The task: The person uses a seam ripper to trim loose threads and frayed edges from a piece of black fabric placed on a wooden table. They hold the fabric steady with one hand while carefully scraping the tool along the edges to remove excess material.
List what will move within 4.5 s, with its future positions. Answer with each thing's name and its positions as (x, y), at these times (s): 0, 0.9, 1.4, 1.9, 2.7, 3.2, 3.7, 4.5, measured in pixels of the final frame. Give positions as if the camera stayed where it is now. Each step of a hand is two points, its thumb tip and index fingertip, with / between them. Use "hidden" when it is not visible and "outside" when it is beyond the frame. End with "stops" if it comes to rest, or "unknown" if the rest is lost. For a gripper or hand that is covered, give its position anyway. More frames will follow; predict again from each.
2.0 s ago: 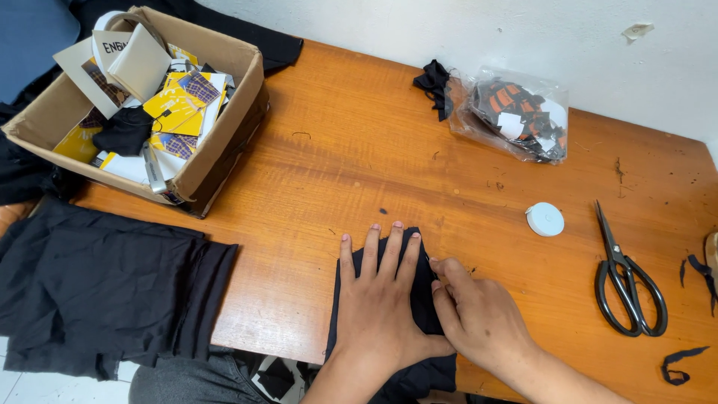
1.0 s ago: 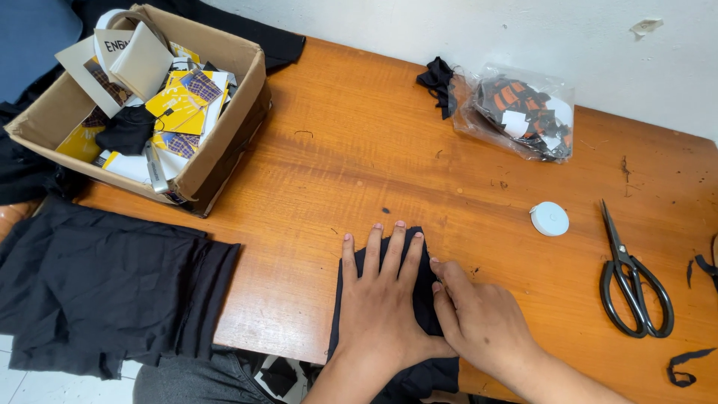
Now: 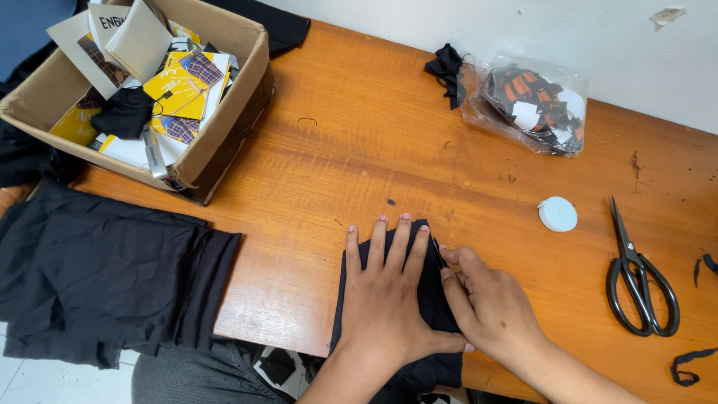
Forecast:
white-handled thread snips: (441, 256) (444, 267) (442, 264) (441, 265) (442, 265) (441, 263) (441, 264) (465, 241)
right hand: (448, 277)/(442, 257) (454, 287)/(444, 266) (449, 284)/(440, 264) (449, 283)/(442, 262) (448, 281)/(441, 263) (448, 279)/(440, 260) (448, 278)/(440, 258) (471, 235)/(467, 216)

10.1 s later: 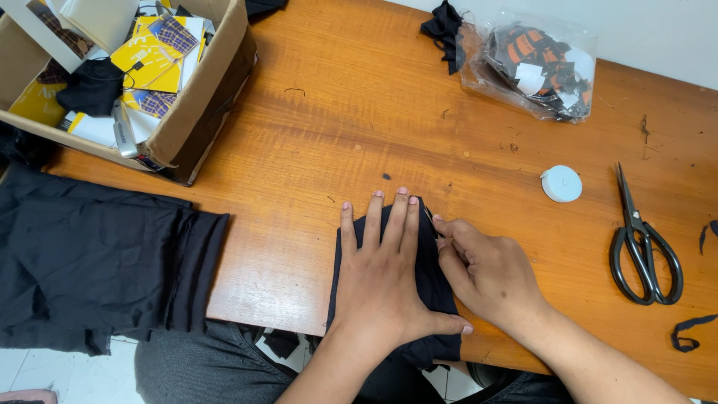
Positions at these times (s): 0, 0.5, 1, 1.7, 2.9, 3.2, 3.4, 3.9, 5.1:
white-handled thread snips: (439, 233) (437, 232) (437, 233) (436, 232) (434, 230) (434, 229) (434, 228) (433, 225) (464, 209)
right hand: (449, 247)/(437, 224) (446, 247)/(436, 225) (444, 246)/(434, 224) (443, 245)/(433, 225) (442, 240)/(431, 223) (443, 239)/(432, 222) (442, 238)/(431, 221) (441, 234)/(431, 217) (469, 206)/(467, 188)

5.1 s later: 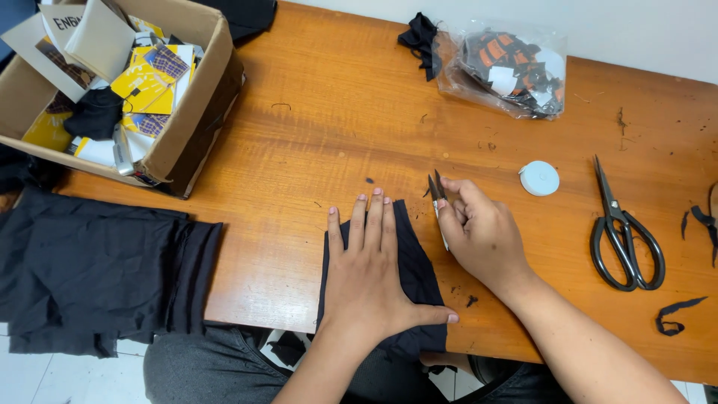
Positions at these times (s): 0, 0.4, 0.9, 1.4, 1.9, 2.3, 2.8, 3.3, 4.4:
black fabric piece: (409, 279) (402, 292) (433, 205) (437, 188) (422, 179) (419, 176) (415, 160) (399, 200) (343, 269)
white-handled thread snips: (439, 209) (462, 176) (496, 177) (556, 137) (571, 134) (573, 135) (587, 108) (572, 297) (514, 396)
left hand: (459, 320)/(388, 200) (411, 228)/(391, 194) (473, 113)/(458, 101) (392, 112)/(397, 104) (352, 84)/(362, 95) (349, 80)/(354, 85) (333, 62)/(330, 60) (270, 249)/(286, 240) (421, 283)/(391, 237)
right hand: (443, 206)/(441, 189) (477, 173)/(474, 154) (447, 202)/(484, 195) (507, 138)/(540, 146) (514, 135)/(554, 144) (516, 139)/(557, 144) (521, 121)/(570, 119) (508, 285)/(560, 306) (517, 387)/outside

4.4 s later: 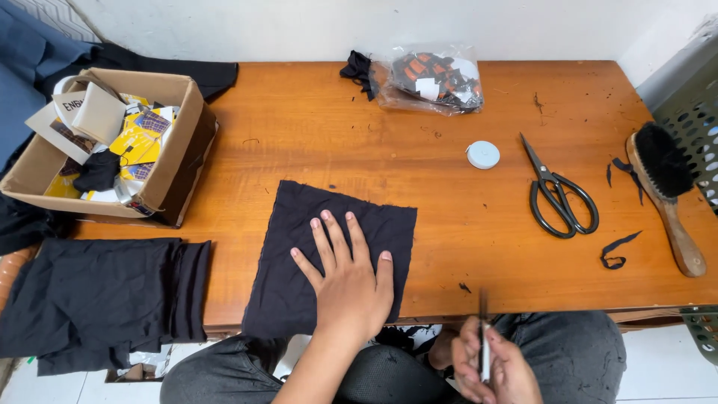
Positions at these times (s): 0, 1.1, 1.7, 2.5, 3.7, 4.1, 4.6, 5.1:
black fabric piece: (314, 249) (349, 288) (342, 285) (341, 287) (344, 296) (343, 296) (342, 293) (347, 262)
white-handled thread snips: (485, 339) (462, 346) (461, 329) (463, 331) (463, 337) (459, 334) (486, 333) (510, 341)
left hand: (383, 253)/(345, 214) (426, 309)/(425, 269) (431, 297)/(420, 248) (434, 309)/(419, 254) (428, 313)/(432, 275) (428, 312)/(433, 275) (429, 315)/(432, 274) (343, 202)/(320, 171)
right hand: (485, 330)/(475, 351) (462, 331)/(454, 369) (462, 309)/(454, 348) (465, 316)/(456, 354) (465, 322)/(456, 362) (461, 318)/(455, 358) (492, 320)/(472, 350) (510, 342)/(490, 360)

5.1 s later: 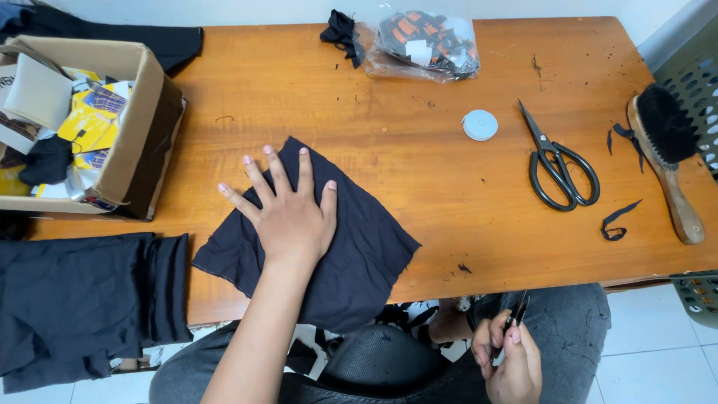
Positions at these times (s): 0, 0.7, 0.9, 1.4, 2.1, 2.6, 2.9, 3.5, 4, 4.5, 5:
black fabric piece: (339, 249) (301, 252) (311, 253) (311, 258) (333, 250) (334, 248) (335, 247) (342, 250) stops
white-handled thread snips: (513, 322) (491, 328) (466, 330) (478, 329) (466, 348) (457, 347) (455, 346) (453, 350) stops
left hand: (332, 185)/(304, 150) (410, 281)/(427, 240) (414, 237)/(416, 193) (408, 217)/(399, 178) (421, 305)/(430, 315) (423, 305)/(435, 316) (433, 312)/(433, 311) (438, 316)/(440, 326) (437, 317)/(440, 323) (437, 320)/(440, 326) (436, 321)/(440, 330)
right hand: (512, 324)/(492, 342) (489, 331)/(471, 352) (435, 337)/(443, 346) (482, 328)/(461, 342) (472, 332)/(454, 372) (459, 333)/(452, 377) (456, 333)/(450, 375) (457, 340)/(446, 378) stops

